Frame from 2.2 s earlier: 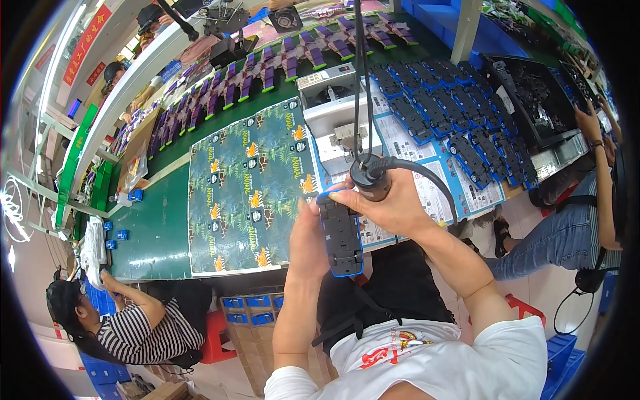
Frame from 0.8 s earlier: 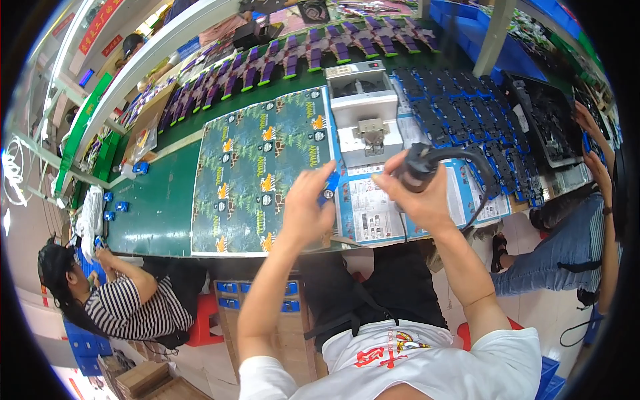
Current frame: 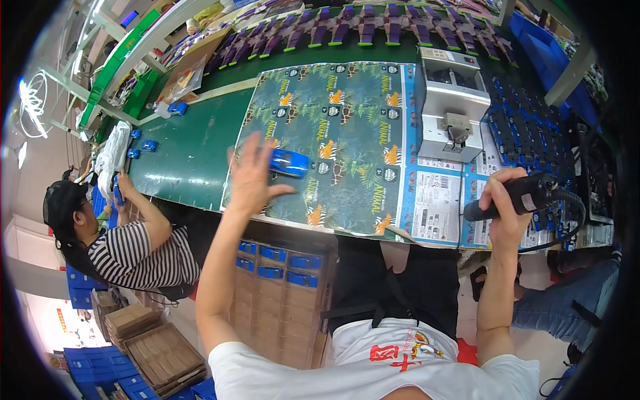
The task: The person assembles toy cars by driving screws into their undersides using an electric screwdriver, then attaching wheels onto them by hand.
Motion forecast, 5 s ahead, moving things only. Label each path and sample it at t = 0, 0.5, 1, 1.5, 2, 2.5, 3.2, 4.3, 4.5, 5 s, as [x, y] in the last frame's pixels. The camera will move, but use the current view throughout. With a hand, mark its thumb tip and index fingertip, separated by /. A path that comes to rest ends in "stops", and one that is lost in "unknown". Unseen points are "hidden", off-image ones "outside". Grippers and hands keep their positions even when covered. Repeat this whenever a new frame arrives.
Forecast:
black electric screwdriver: [515, 197] [517, 207] [570, 282] [581, 259] [536, 200] [512, 212] [515, 187] [536, 152] [525, 156] [498, 159]
blue toy car with black underside: [285, 162] [194, 144] stops
blue toy car with black underside: hidden hidden [541, 202] [507, 222] [446, 230] [463, 213] [457, 216] [433, 207] [436, 208] [433, 212]
left hand: [291, 188]/[268, 141] [288, 184]/[275, 166] [538, 190]/[514, 181] [483, 192]/[486, 190] [424, 196]/[437, 204] [455, 204]/[447, 189] [440, 197]/[439, 187] [423, 194]/[425, 180] [426, 194]/[427, 180] [428, 199]/[430, 183]
right hand: [493, 184]/[497, 181] [484, 203]/[494, 192] [550, 281]/[552, 267] [565, 253]/[565, 242] [507, 185]/[512, 183] [463, 212]/[515, 161] [479, 188]/[488, 174] [491, 142]/[497, 136] [476, 146]/[484, 146] [435, 167]/[459, 159]

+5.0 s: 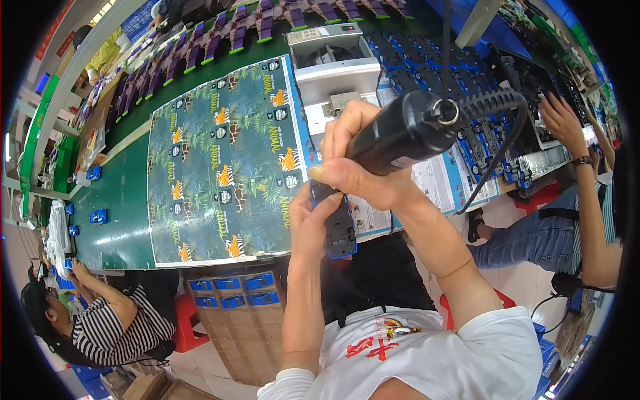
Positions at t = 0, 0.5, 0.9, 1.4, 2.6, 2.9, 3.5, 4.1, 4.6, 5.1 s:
black electric screwdriver: [395, 138] [401, 153] [464, 151] [448, 145] [437, 182] [429, 187] [428, 158] [447, 156] [474, 166] [453, 184]
blue toy car with black underside: [335, 220] [337, 222] [312, 210] [309, 205] [315, 204] [312, 203] [309, 197] [312, 193] [300, 192] [303, 193]
left hand: [338, 196]/[337, 178] [336, 192]/[332, 177] [301, 189]/[308, 172] [319, 204]/[306, 172] [329, 201]/[305, 175] [326, 200]/[306, 175] [331, 211]/[298, 171] [331, 220]/[300, 169] [324, 220]/[286, 168] [312, 205]/[283, 166]
right hand: [313, 177]/[342, 155] [317, 199]/[347, 173] [417, 156]/[422, 149] [408, 147]/[414, 146] [401, 183]/[398, 179] [386, 187]/[388, 183] [362, 167]/[368, 163] [401, 147]/[395, 147] [465, 137]/[446, 148] [422, 182]/[413, 179]

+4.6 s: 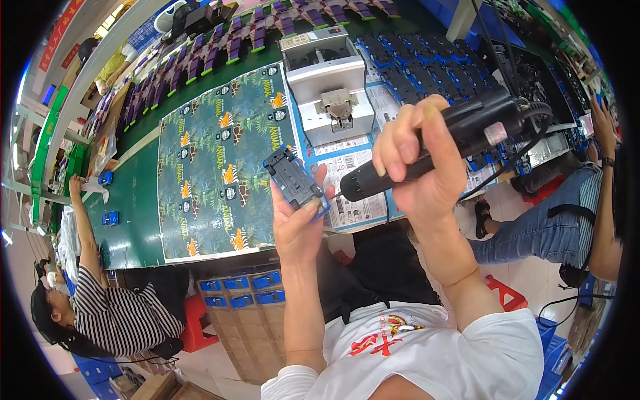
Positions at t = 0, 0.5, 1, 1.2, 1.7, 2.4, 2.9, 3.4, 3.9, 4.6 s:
black electric screwdriver: [445, 138] [422, 155] [410, 178] [404, 191] [426, 187] [391, 172] [383, 170] [375, 170] [383, 164] [374, 192]
blue toy car with black underside: [296, 183] [296, 184] [319, 182] [321, 184] [323, 182] [261, 168] [282, 166] [268, 157] [239, 141] [268, 154]
left hand: [318, 207]/[284, 162] [306, 194]/[280, 161] [318, 183]/[311, 159] [325, 187]/[315, 162] [317, 177]/[316, 161] [302, 203]/[212, 163] [323, 203]/[240, 151] [287, 184]/[225, 143] [252, 152]/[229, 117] [296, 173]/[229, 140]
right hand: [431, 112]/[416, 124] [389, 153]/[385, 155] [343, 248]/[358, 203] [344, 258]/[361, 214] [368, 238]/[382, 203] [343, 203]/[352, 184] [336, 202]/[347, 182] [334, 199]/[342, 181] [337, 186]/[347, 169] [323, 187]/[338, 172]

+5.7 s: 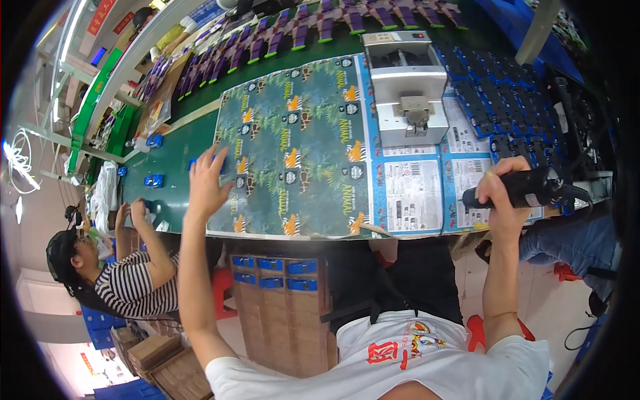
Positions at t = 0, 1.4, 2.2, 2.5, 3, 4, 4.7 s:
black electric screwdriver: [518, 189] [510, 97] [435, 49] [435, 60] [492, 131] [521, 59] [508, 181]
blue toy car with black underside: [203, 164] [154, 173] stops
left hand: [228, 182]/[227, 151] [393, 183]/[390, 173] [401, 182]/[399, 172] [400, 181]/[398, 173] [405, 183]/[402, 171] [397, 186]/[398, 177] [399, 190]/[395, 175]
right hand: [486, 176]/[500, 171] [446, 81]/[463, 76] [379, 47]/[404, 66] [393, 50]/[406, 70] [438, 115]/[442, 116] [526, 17]/[516, 30] [487, 180]/[484, 159]

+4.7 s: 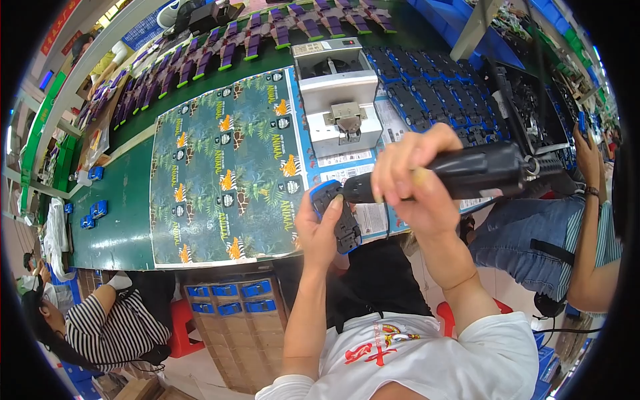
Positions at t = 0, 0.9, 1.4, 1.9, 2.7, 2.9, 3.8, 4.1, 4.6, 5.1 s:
black electric screwdriver: [448, 175] [468, 155] [451, 160] [461, 104] [341, 51] [349, 87] [355, 52] [425, 102] [422, 159] [399, 183]
blue toy car with black underside: [337, 217] [330, 219] [334, 234] [332, 226] [335, 222] [335, 222] [337, 222] [338, 221] [343, 224] [345, 231]
left hand: [338, 200]/[332, 185] [336, 207]/[329, 195] [325, 204]/[338, 206] [321, 192]/[332, 196] [332, 190]/[337, 190] [333, 190]/[338, 190] [336, 191]/[340, 190] [339, 193]/[341, 189] [345, 196]/[347, 189] [346, 193]/[345, 186]
right hand: [425, 178]/[419, 158] [464, 148]/[462, 130] [401, 161]/[415, 147] [400, 88]/[414, 87] [290, 66]/[311, 74] [313, 93]/[333, 101] [301, 61]/[328, 75] [377, 82]/[385, 97] [359, 162]/[375, 156] [320, 212]/[341, 188]

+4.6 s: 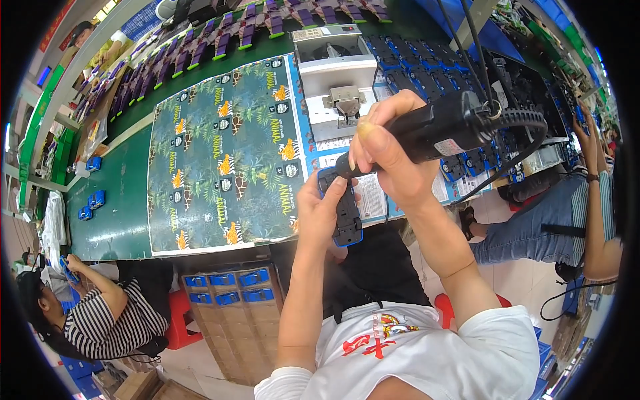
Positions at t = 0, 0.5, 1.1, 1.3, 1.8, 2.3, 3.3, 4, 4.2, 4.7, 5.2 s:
black electric screwdriver: [420, 134] [398, 158] [419, 161] [459, 85] [358, 44] [403, 62] [362, 49] [366, 45] [347, 34] [438, 111] [438, 163]
blue toy car with black underside: [341, 207] [344, 214] [343, 211] [314, 193] [311, 190] [318, 191] [317, 192] [316, 194] [316, 192] [319, 189] [321, 188]
left hand: [343, 179]/[345, 173] [344, 175]/[343, 169] [347, 177]/[346, 171] [293, 170]/[304, 155] [315, 186]/[305, 155] [327, 184]/[313, 156] [325, 188]/[313, 157] [326, 189]/[312, 157] [325, 189]/[312, 157] [328, 183]/[315, 159] [333, 181]/[316, 161]
right hand: [357, 136]/[373, 131] [319, 186]/[339, 164] [339, 179]/[361, 156] [396, 65]/[409, 65] [302, 56]/[327, 67] [349, 46]/[363, 50] [307, 60]/[325, 66] [305, 60]/[321, 45] [294, 46]/[315, 49] [415, 83]/[413, 91] [404, 162]/[402, 159]

